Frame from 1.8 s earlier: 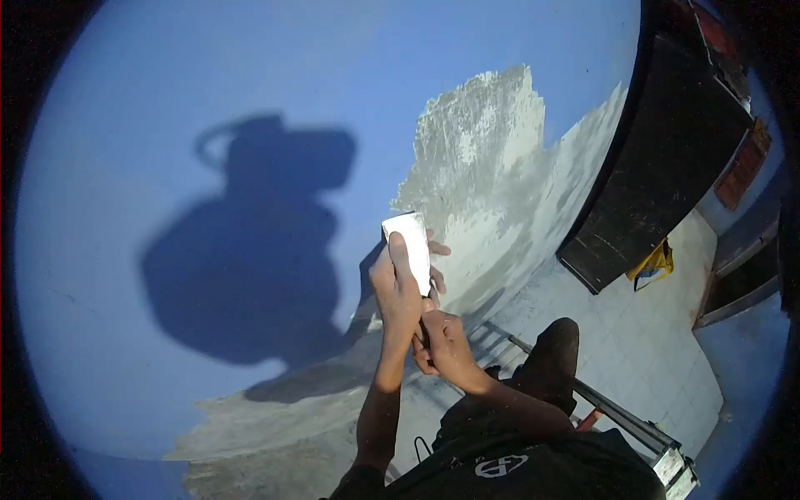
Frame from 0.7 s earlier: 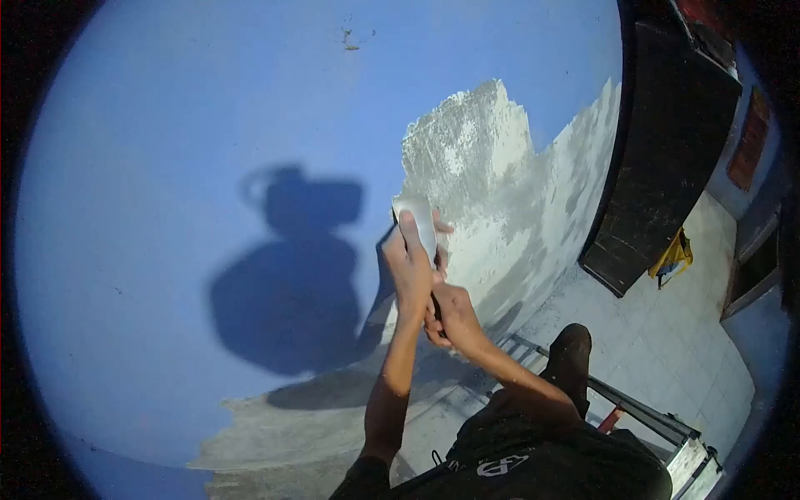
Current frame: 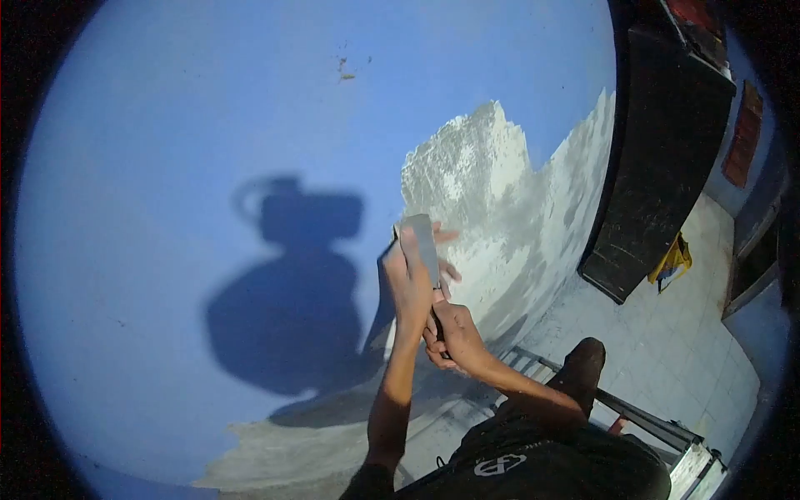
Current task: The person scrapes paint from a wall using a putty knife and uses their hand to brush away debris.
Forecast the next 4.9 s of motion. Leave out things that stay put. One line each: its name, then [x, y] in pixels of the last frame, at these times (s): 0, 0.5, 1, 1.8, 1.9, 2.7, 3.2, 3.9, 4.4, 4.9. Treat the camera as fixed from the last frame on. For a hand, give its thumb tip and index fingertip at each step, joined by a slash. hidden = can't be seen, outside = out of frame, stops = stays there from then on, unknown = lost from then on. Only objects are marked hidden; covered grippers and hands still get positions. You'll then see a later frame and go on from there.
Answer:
metal putty knife with dark handle: [432, 269] [438, 283] [436, 259] [446, 246] [447, 257] [447, 219] [445, 237] [444, 195] [441, 214] [455, 226]
left hand: [407, 236]/[434, 234] [414, 241]/[444, 243] [409, 224]/[435, 226] [415, 202]/[447, 202] [417, 212]/[446, 211] [408, 173]/[447, 172] [415, 191]/[442, 187] [404, 159]/[442, 160] [409, 174]/[438, 173] [418, 168]/[449, 168]
right hand: [441, 302]/[437, 339] [447, 306]/[442, 344] [445, 283]/[441, 328] [461, 265]/[462, 310] [460, 276]/[462, 315] [462, 247]/[463, 294] [460, 258]/[467, 307] [462, 231]/[465, 286] [461, 242]/[468, 296] [471, 233]/[478, 287]

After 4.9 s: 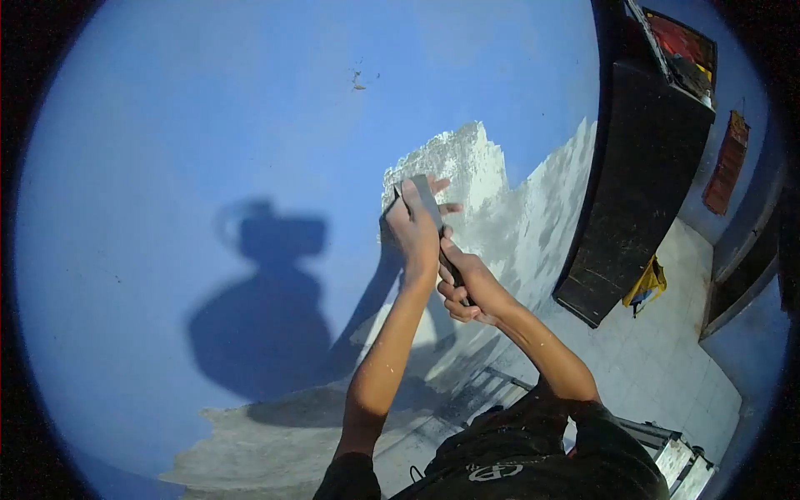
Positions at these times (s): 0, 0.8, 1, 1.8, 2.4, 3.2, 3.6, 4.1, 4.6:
metal putty knife with dark handle: [436, 221] [556, 356] [573, 354] [567, 351] [554, 353] [558, 356] [563, 356] [562, 355] [560, 350]
left hand: [409, 169]/[435, 174] [460, 276]/[472, 251] [469, 292]/[484, 273] [458, 398]/[461, 387] [467, 307]/[472, 293] [424, 339]/[433, 322] [414, 368]/[421, 352] [402, 403]/[409, 390] [454, 380]/[457, 375]
right hand: [451, 227]/[455, 276] [552, 367]/[552, 376] [561, 365]/[556, 374] [562, 365]/[560, 371] [553, 368]/[558, 370] [555, 367]/[555, 373] [560, 367]/[565, 362] [559, 366]/[559, 374] [556, 359]/[552, 365]

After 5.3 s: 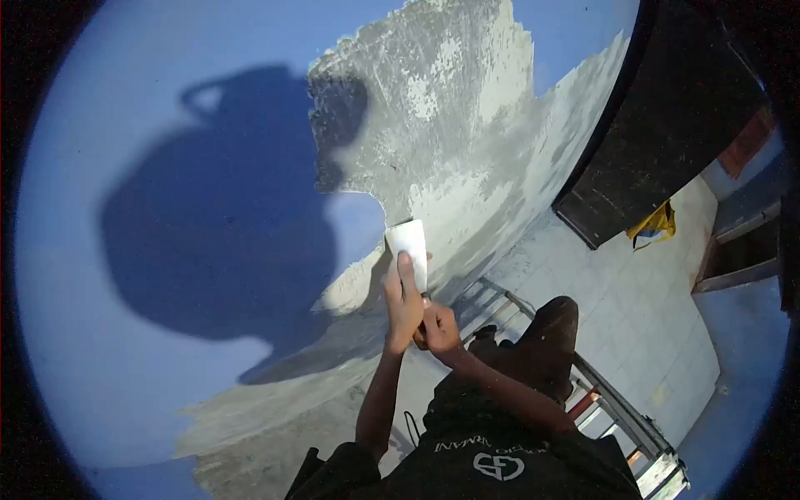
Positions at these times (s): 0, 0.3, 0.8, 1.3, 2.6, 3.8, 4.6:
metal putty knife with dark handle: [419, 271] [417, 272] [424, 254] [427, 247] [423, 216] [445, 210] [436, 209]
left hand: [404, 258]/[421, 258] [399, 246]/[421, 256] [407, 229]/[427, 236] [399, 217]/[427, 229] [363, 196]/[398, 217] [390, 207]/[428, 231] [376, 202]/[425, 218]
right hand: [422, 307]/[419, 329] [416, 307]/[412, 327] [431, 278]/[425, 311] [434, 276]/[431, 308] [446, 239]/[456, 269] [470, 231]/[477, 247] [470, 240]/[475, 244]

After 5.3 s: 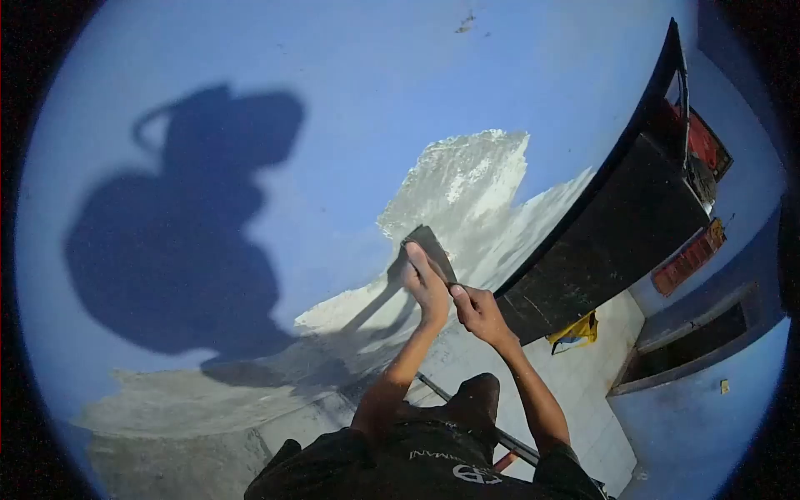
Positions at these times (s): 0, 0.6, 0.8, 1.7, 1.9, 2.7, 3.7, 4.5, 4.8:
metal putty knife with dark handle: [442, 267] [440, 265] [430, 255] [404, 279] [397, 272] [402, 264] [430, 245] [420, 283] [422, 283]
left hand: [412, 246]/[427, 273] [402, 241]/[422, 270] [396, 239]/[417, 269] [387, 247]/[387, 272] [391, 232]/[386, 259] [392, 224]/[401, 245] [427, 197]/[439, 218] [413, 226]/[435, 239] [414, 234]/[436, 246]
right hand: [452, 290]/[447, 296] [449, 288]/[447, 307] [445, 279]/[442, 296] [405, 308]/[394, 339] [397, 304]/[378, 341] [398, 296]/[383, 339] [436, 277]/[413, 323] [437, 302]/[424, 346] [436, 306]/[421, 351]

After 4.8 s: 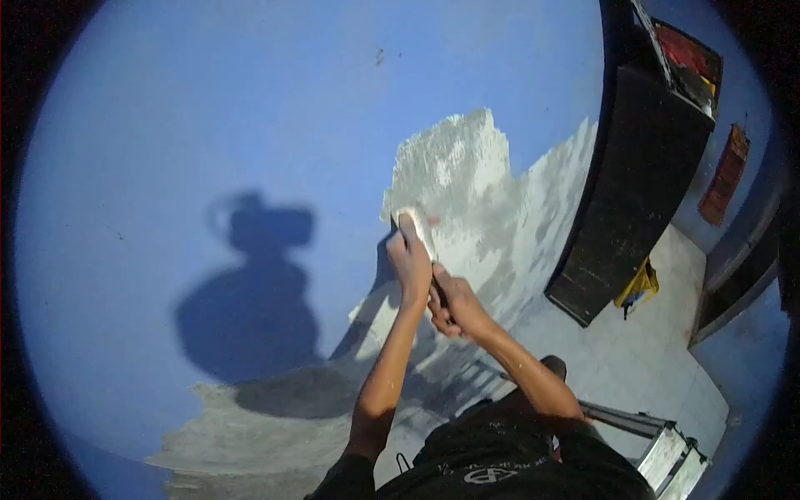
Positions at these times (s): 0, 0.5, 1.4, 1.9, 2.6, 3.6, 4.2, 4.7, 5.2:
metal putty knife with dark handle: [428, 249] [433, 210] [440, 189] [449, 205] [447, 181] [529, 319] [539, 350] [551, 346] [448, 313]
left hand: [408, 212]/[437, 221] [405, 168]/[436, 186] [417, 143]/[441, 159] [423, 151]/[447, 157] [423, 134]/[445, 151] [457, 353]/[455, 355] [487, 345]/[497, 340] [451, 297]/[455, 277] [441, 309]/[443, 303]
right hand: [441, 262]/[442, 305] [446, 224]/[443, 270] [454, 203]/[450, 245] [466, 207]/[461, 249] [460, 200]/[455, 241] [529, 330]/[531, 341] [535, 362]/[539, 366] [552, 356]/[548, 368] [461, 329]/[456, 335]

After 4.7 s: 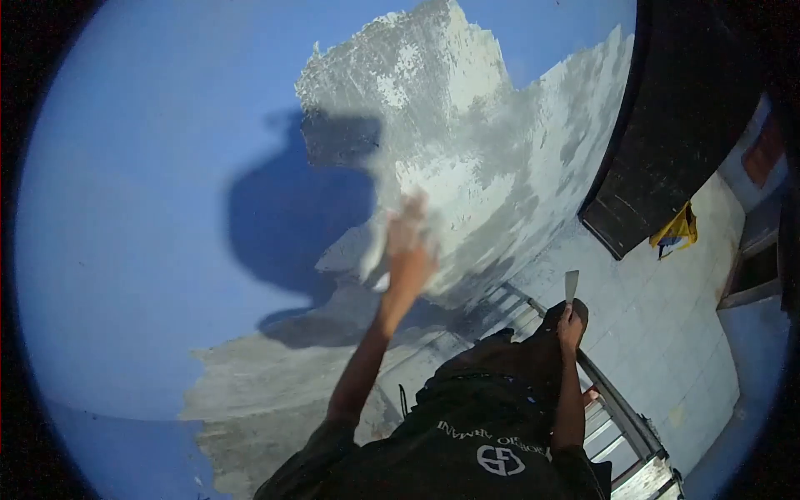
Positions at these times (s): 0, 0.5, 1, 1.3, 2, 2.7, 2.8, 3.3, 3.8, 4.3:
metal putty knife with dark handle: [570, 292] [440, 255] [412, 233] [418, 227] [421, 214] [403, 182] [406, 192] [422, 213] [412, 190] [419, 208]
left hand: [436, 241]/[439, 217] [425, 254]/[433, 245] [396, 209]/[415, 209] [393, 202]/[412, 203] [381, 197]/[411, 198] [365, 181]/[394, 177] [365, 181]/[392, 175] [385, 198]/[408, 187] [372, 182]/[400, 173] [381, 195]/[412, 193]
right hand: [569, 306]/[564, 318] [453, 276]/[450, 281] [420, 262]/[420, 273] [427, 267]/[428, 279] [434, 253]/[430, 269] [422, 218]/[422, 250] [430, 226]/[432, 254] [441, 240]/[441, 264] [436, 231]/[436, 257] [443, 235]/[447, 261]

